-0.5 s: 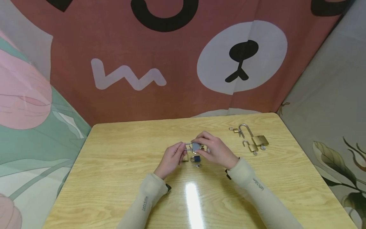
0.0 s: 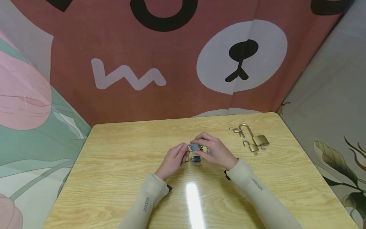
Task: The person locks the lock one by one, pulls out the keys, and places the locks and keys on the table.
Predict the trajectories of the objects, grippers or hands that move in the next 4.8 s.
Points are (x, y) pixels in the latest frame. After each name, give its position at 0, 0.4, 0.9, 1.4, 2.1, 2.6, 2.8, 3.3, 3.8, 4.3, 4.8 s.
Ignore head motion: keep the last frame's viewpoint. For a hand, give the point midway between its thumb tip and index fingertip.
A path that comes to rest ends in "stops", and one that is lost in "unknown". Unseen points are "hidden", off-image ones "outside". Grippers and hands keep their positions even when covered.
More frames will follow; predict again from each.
silver padlock: (194, 148) (194, 148) (191, 146) (193, 148) (192, 148) (191, 148) (191, 148) (194, 148) (195, 150) (201, 155) (204, 156)
bunch of silver keys: (203, 148) (203, 149) (204, 151) (205, 152) (201, 147) (208, 149) (219, 150) (220, 158) (220, 161) hidden hidden
left hand: (190, 151) (194, 151) (194, 150) (194, 151) (193, 151) (193, 151) (193, 152) (195, 153) (196, 154) (203, 156) (206, 158)
right hand: (194, 149) (193, 149) (193, 144) (199, 150) (199, 150) (210, 150) (215, 153) (221, 159) (217, 152) (200, 156) (200, 157)

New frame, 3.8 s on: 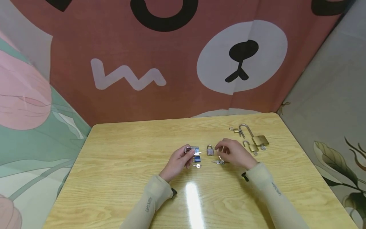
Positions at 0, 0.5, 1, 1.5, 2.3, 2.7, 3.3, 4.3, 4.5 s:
silver padlock: (195, 150) (201, 156) (204, 156) (209, 155) (207, 161) (209, 163) stops
medium brass padlock: (253, 148) (253, 148) (253, 148) (253, 148) (253, 148) (253, 148) (251, 147) (220, 144) (203, 147)
left hand: (196, 154) (203, 156) (206, 158) (206, 159) (208, 166) (208, 166) (211, 163) (199, 154) (194, 149)
right hand: (217, 152) (200, 156) (200, 157) (207, 158) (207, 166) (209, 160) (253, 145) (222, 142) (205, 146)

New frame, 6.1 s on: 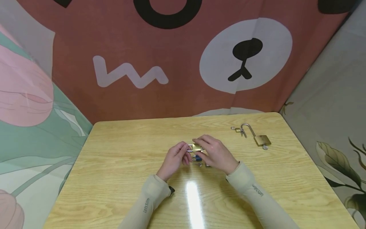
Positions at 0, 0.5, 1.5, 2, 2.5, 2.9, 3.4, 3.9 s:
medium brass padlock: (195, 148) (194, 150) (197, 148) (193, 147) (193, 146) (194, 146) (194, 146) (185, 145)
single silver key: hidden hidden hidden hidden hidden hidden (200, 147) (210, 138)
right hand: (195, 148) (193, 150) (198, 150) (195, 150) (195, 150) (199, 148) (201, 150) (211, 141)

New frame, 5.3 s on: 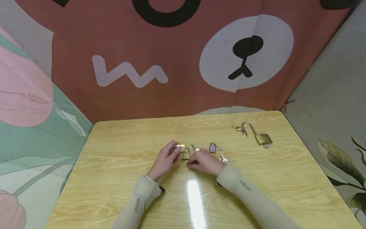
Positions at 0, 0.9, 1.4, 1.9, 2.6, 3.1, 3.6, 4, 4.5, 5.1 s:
medium brass padlock: (180, 148) (180, 148) (180, 150) (177, 164) (179, 167) (178, 167) (178, 167) hidden hidden hidden
small brass padlock: (238, 128) (238, 128) (238, 128) (238, 128) (238, 128) (238, 128) (238, 128) (239, 129) (238, 130) (221, 130)
left hand: (184, 149) (183, 149) (182, 150) (176, 166) (177, 169) (177, 168) (178, 166) (187, 165) (198, 159) (195, 152)
right hand: (189, 168) (184, 151) (183, 153) (181, 165) (184, 171) (183, 171) (206, 149) (240, 130) (240, 132) (223, 131)

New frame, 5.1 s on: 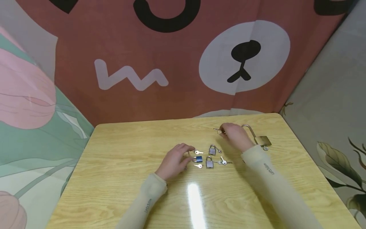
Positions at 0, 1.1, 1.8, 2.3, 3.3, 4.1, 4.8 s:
small brass padlock: (220, 132) (191, 149) (191, 149) (190, 150) (190, 151) (180, 145) (176, 147)
bunch of small keys: hidden (196, 150) (197, 149) (197, 151) (196, 151) (206, 143) (187, 148)
left hand: (195, 154) (190, 148) (186, 152) (188, 153) (191, 154) (181, 149) (177, 151)
right hand: (222, 133) (194, 151) (193, 151) (192, 153) (192, 152) (204, 144) (187, 147)

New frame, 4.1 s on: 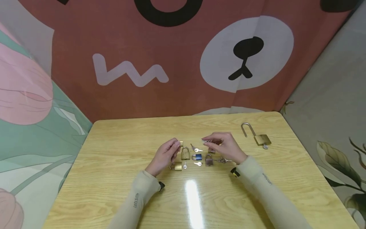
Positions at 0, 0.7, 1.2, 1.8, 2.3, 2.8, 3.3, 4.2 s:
small brass padlock: (180, 143) (177, 145) (174, 146) (174, 145) (174, 147) (173, 153) (175, 155) (176, 156)
bunch of small keys: (206, 141) (187, 146) (181, 147) (178, 148) stops
left hand: (181, 147) (177, 149) (175, 149) (173, 149) (175, 150) (172, 154) (172, 156) (172, 158)
right hand: (205, 143) (187, 145) (178, 150) (178, 144) (176, 148) (176, 154) (178, 157) (179, 158)

